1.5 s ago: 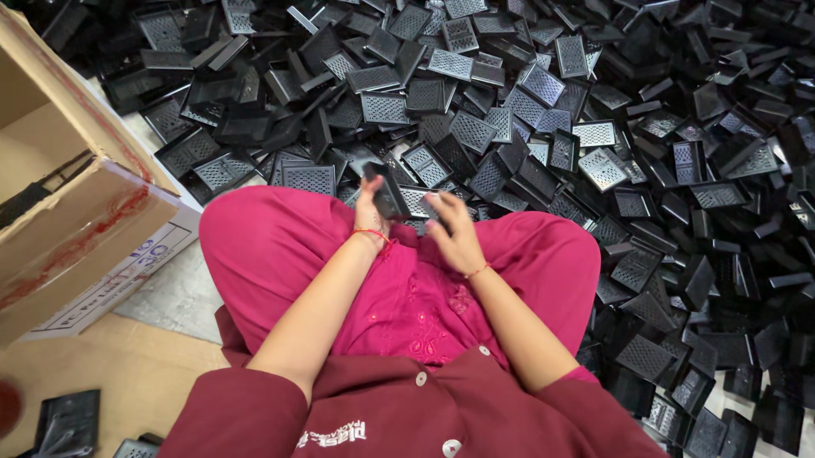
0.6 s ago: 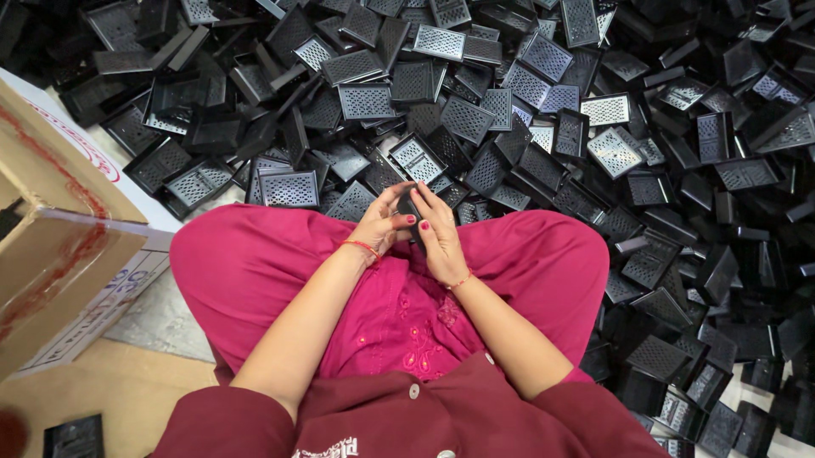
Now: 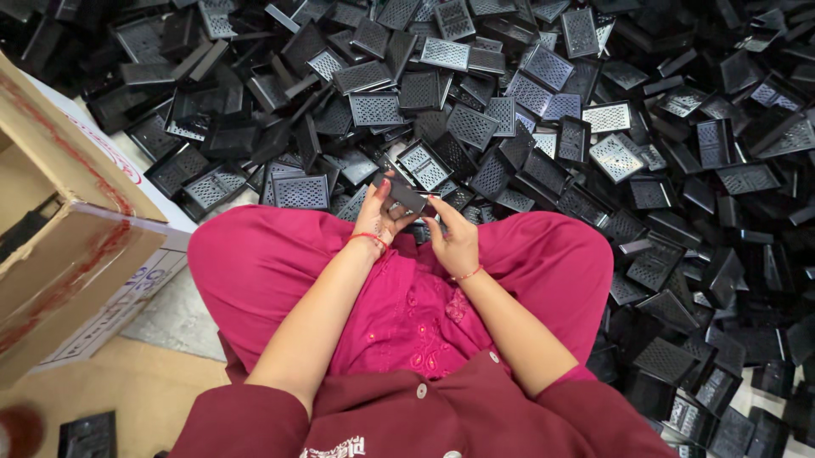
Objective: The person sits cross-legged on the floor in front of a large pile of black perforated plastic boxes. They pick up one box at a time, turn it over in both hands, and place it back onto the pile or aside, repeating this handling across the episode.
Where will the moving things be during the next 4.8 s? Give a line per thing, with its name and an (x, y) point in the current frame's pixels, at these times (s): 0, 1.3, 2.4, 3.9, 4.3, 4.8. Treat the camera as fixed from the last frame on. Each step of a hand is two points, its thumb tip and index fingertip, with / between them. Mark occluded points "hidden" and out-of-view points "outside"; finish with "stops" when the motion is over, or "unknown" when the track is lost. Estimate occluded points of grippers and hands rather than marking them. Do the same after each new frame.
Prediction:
black perforated plastic box half: hidden hidden (408, 159) (407, 214) (417, 220) (419, 212)
black perforated plastic box lid: hidden hidden (450, 161) (452, 204) (428, 216) (427, 212)
left hand: (383, 181)/(390, 174) (9, 225)/outside (428, 200)/(421, 189) (390, 179)/(398, 197) (415, 199)/(427, 186) (422, 213)/(417, 181)
right hand: (425, 218)/(431, 197) (436, 196)/(440, 179) (459, 159)/(463, 153) (462, 208)/(456, 179) (431, 213)/(438, 182) (427, 221)/(426, 191)

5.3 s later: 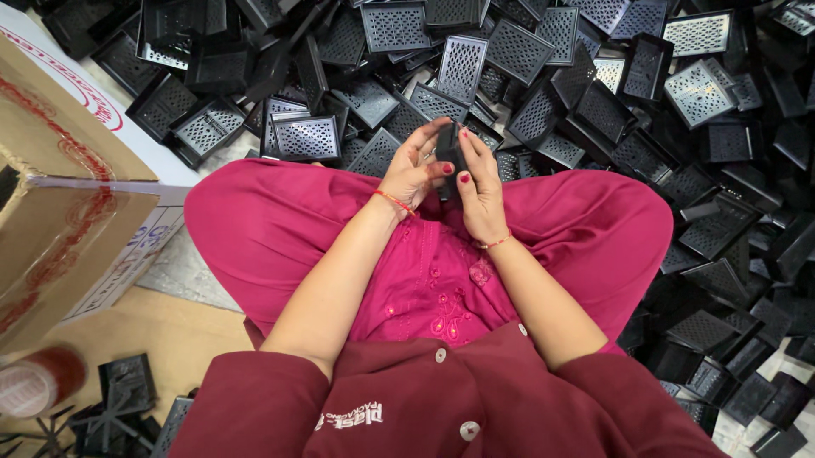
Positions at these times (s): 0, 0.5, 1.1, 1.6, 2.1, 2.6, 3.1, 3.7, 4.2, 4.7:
black perforated plastic box half: (444, 158) (435, 138) (426, 134) (71, 111) hidden hidden hidden hidden hidden hidden
black perforated plastic box lid: (452, 158) (442, 135) (433, 133) (80, 106) hidden hidden hidden hidden hidden hidden
black perforated plastic box lid: hidden hidden hidden (442, 141) (438, 145) (508, 105) (532, 128) (460, 163) stops
black perforated plastic box half: hidden hidden hidden (435, 108) (435, 108) (435, 108) (441, 88) (441, 152) (451, 162) (450, 163)
left hand: (449, 169)/(446, 118) (407, 125)/(409, 104) (406, 115)/(414, 112) (112, 134)/(92, 123) unknown
right hand: (459, 174)/(460, 137) (453, 170)/(467, 132) (445, 165)/(457, 143) (491, 126)/(486, 116) (458, 168)/(454, 141) (516, 102)/(526, 90) (562, 102)/(541, 93) (461, 155)/(455, 123) (462, 168)/(463, 131) (467, 168)/(463, 134)

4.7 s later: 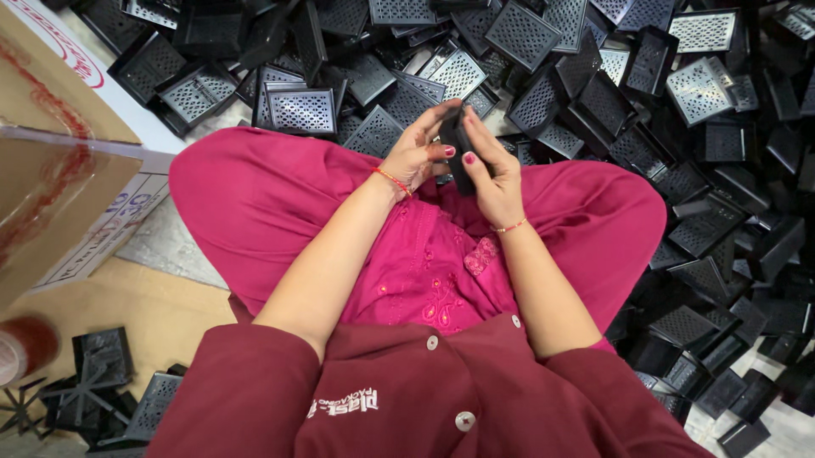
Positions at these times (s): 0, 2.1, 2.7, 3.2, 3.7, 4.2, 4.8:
black perforated plastic box half: hidden (409, 98) (409, 86) (414, 81) (427, 136) stops
black perforated plastic box lid: hidden hidden (454, 117) (464, 95) (448, 99) (434, 104) (442, 125)
left hand: (451, 151)/(457, 101) outside (396, 125)/(427, 84) (401, 122)/(426, 89) (414, 101)/(424, 78) (420, 111)/(428, 104) (417, 106)/(439, 96)
right hand: (469, 154)/(468, 120) (435, 142)/(438, 140) (458, 130)/(465, 115) (461, 137)/(465, 134) (443, 143)/(449, 136) (439, 164)/(463, 108) (444, 149)/(459, 105)

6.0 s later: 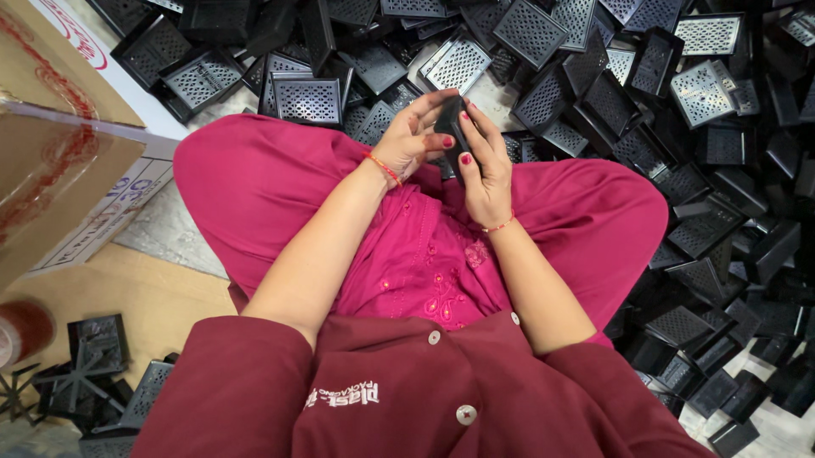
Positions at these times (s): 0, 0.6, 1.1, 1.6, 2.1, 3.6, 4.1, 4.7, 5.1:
black perforated plastic box half: (448, 136) (433, 111) (434, 107) (271, 36) hidden hidden hidden hidden hidden
black perforated plastic box lid: (456, 134) (440, 109) (441, 105) (286, 33) hidden hidden hidden hidden hidden
black perforated plastic box half: hidden hidden hidden hidden hidden (414, 82) (434, 125) (432, 131) (433, 132)
black perforated plastic box lid: hidden hidden hidden hidden hidden (454, 87) (449, 128) (444, 129) (442, 130)
left hand: (447, 142)/(452, 90) (414, 90)/(421, 74) (399, 82)/(415, 75) (272, 71)/(245, 47) (34, 105)/outside (403, 66)/(412, 41) (432, 122)/(447, 76) (432, 136)/(446, 84) (432, 137)/(444, 87)
right hand: (464, 155)/(461, 118) (455, 146)/(468, 118) (460, 136)/(472, 114) (461, 126)/(464, 111) (446, 137)/(449, 123) (465, 91)/(476, 86) (443, 157)/(452, 112) (452, 151)/(450, 113) (451, 153)/(446, 118)

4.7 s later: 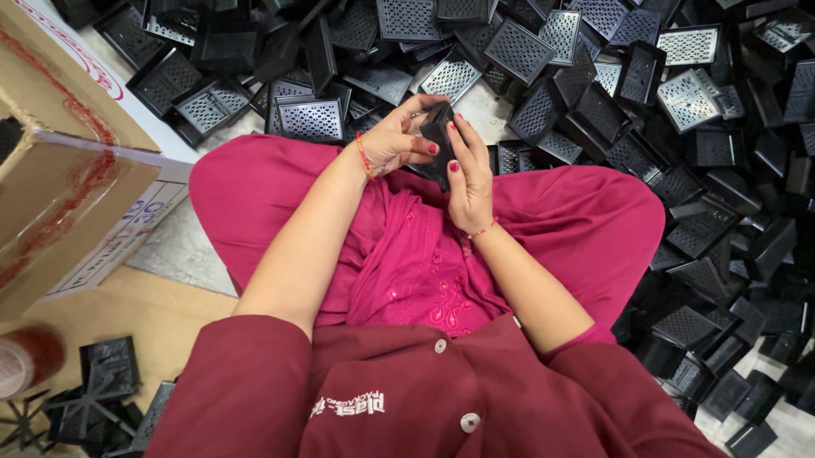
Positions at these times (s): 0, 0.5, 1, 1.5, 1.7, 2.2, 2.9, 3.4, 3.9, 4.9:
black perforated plastic box half: (433, 145) (434, 146) (436, 126) (430, 112) (418, 114) hidden hidden hidden hidden hidden
black perforated plastic box lid: (444, 142) (442, 143) (443, 124) (437, 110) (424, 112) hidden hidden hidden hidden hidden
black perforated plastic box half: hidden hidden hidden (428, 163) (428, 163) (423, 152) (456, 127) (425, 124) (400, 122) hidden
left hand: (433, 150)/(445, 101) (433, 150)/(442, 103) (423, 111)/(432, 84) (413, 99)/(417, 87) (412, 87)/(388, 89) unknown
right hand: (453, 163)/(450, 127) (452, 165)/(447, 132) (444, 157)/(458, 127) (450, 149)/(459, 123) (439, 145)/(452, 120) (427, 175)/(433, 125) (490, 117)/(452, 121) (468, 136)/(447, 139) (462, 129)/(447, 131) (417, 145)/(418, 127)

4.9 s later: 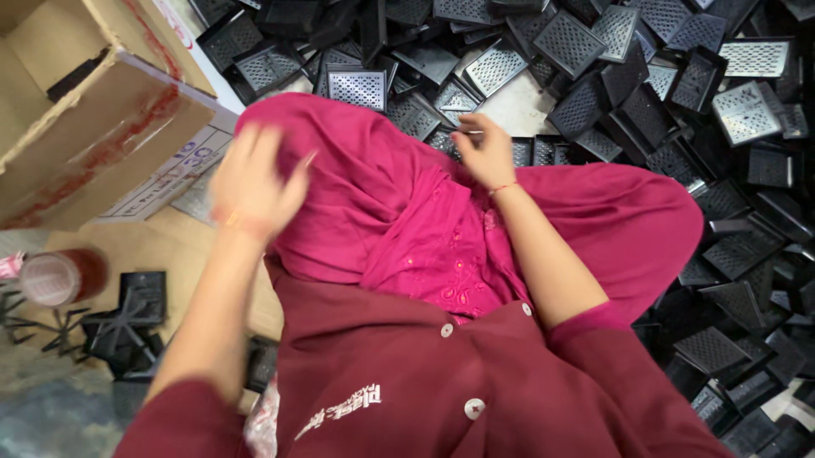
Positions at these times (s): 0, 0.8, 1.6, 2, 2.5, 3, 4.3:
black perforated plastic box lid: hidden (412, 66) (615, 112) (552, 98) (522, 135) (499, 124) (487, 108)
black perforated plastic box half: hidden hidden (466, 77) (497, 91) (479, 120) (480, 121) (479, 111)
left hand: (306, 166)/(282, 141) (403, 102)/(367, 25) (474, 91)/(478, 67) (495, 128)/(514, 84) (484, 118)/(486, 70) (483, 118)/(487, 76) (463, 93)/(474, 75)
right hand: (455, 133)/(458, 117) (421, 79)/(441, 39) (612, 133)/(622, 108) (565, 116)/(579, 96) (537, 118)/(540, 95) (498, 145)/(511, 106) (499, 144)/(514, 113)

